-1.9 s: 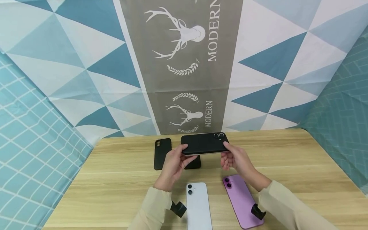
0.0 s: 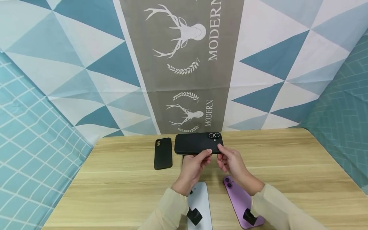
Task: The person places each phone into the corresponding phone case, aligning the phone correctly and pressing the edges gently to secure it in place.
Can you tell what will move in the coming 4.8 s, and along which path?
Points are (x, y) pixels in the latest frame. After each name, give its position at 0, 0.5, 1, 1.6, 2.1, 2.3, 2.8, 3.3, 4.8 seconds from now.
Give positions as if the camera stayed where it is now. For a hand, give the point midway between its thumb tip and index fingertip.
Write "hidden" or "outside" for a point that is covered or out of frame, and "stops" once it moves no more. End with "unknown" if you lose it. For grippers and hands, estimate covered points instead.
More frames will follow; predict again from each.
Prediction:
phone in black case: (199, 143) (202, 141) (207, 144) (210, 142) (213, 141) (213, 142) (214, 143) (213, 142) (219, 148)
left hand: (208, 152) (200, 148) (203, 151) (193, 150) (195, 152) (195, 153) (196, 157) (200, 160) (185, 152)
right hand: (217, 152) (220, 150) (207, 154) (211, 153) (206, 154) (207, 155) (207, 155) (213, 143) (224, 148)

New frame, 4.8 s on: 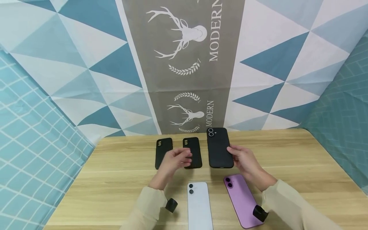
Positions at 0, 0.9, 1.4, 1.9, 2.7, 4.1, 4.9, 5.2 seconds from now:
phone in black case: (220, 148) (242, 145) (247, 146) (248, 146) stops
left hand: (186, 152) (157, 152) (155, 155) stops
right hand: (225, 148) (249, 144) (253, 144) unknown

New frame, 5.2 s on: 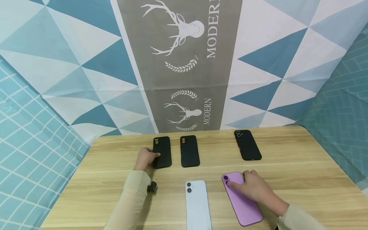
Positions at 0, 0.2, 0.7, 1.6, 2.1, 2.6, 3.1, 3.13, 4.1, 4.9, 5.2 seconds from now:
black phone case: (162, 152) (162, 152) (162, 152) (162, 152) (162, 151) (166, 150) (178, 151) (178, 152) (198, 156) (209, 159) (212, 159)
pink phone: (241, 198) (241, 198) (241, 198) (239, 197) (240, 196) (239, 193) (238, 185) (238, 185) (232, 173) (231, 168) (231, 166)
left hand: (152, 154) (152, 154) (152, 154) (151, 153) (150, 152) (153, 152) (165, 153) (166, 153) (185, 157) (197, 160) (200, 160)
right hand: (235, 182) (234, 188) (234, 192) (233, 188) (234, 185) (234, 181) (234, 174) (234, 173) (227, 163) (227, 153) (228, 151)

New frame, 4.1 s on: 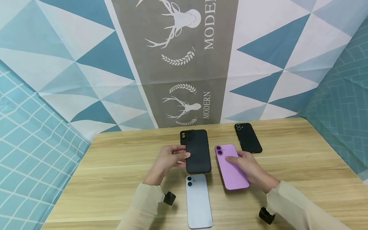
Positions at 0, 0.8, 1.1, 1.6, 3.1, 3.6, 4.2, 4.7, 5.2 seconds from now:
black phone case: (198, 151) (209, 154) (212, 154) (216, 156) (223, 157) stops
pink phone: (232, 167) (231, 162) (231, 161) (231, 160) (227, 159) (226, 159) stops
left hand: (185, 152) (196, 155) (199, 155) (204, 156) (211, 158) stops
right hand: (227, 157) (227, 147) (228, 145) (227, 143) (224, 142) (225, 142) (228, 141) (225, 140) (220, 148)

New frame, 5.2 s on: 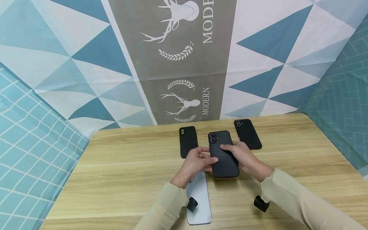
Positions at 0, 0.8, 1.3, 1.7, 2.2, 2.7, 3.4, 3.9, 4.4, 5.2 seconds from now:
black phone case: (223, 154) (226, 159) (226, 165) (225, 167) (223, 165) (210, 148) (207, 145) (206, 144) stops
pink phone: (223, 155) (226, 159) (226, 165) (225, 167) (223, 165) (210, 148) (207, 145) (206, 144) stops
left hand: (211, 156) (204, 146) (205, 151) (205, 155) (203, 153) (188, 145) (185, 144) stops
right hand: (219, 145) (217, 151) (215, 158) (212, 159) (214, 149) (222, 140) (219, 148) (221, 144) (220, 149) (224, 158)

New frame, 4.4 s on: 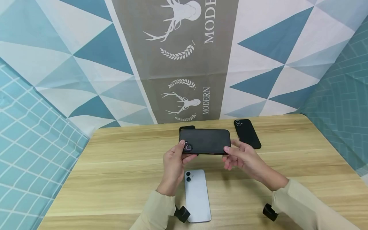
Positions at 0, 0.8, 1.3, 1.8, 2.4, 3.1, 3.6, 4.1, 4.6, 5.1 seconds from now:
black phone case: (205, 142) (205, 142) (204, 141) (204, 143) (205, 140) (202, 141) (203, 146) (209, 153) (216, 159) (219, 164)
pink phone: (205, 142) (205, 142) (204, 141) (204, 143) (205, 140) (202, 141) (203, 146) (209, 153) (216, 159) (219, 164)
left hand: (184, 143) (184, 143) (183, 143) (182, 141) (200, 150) (194, 149) (193, 151) (197, 155) (202, 161) (205, 164)
right hand: (221, 148) (225, 157) (223, 156) (219, 158) (219, 155) (214, 158) (221, 144) (215, 137) (211, 137) (212, 142)

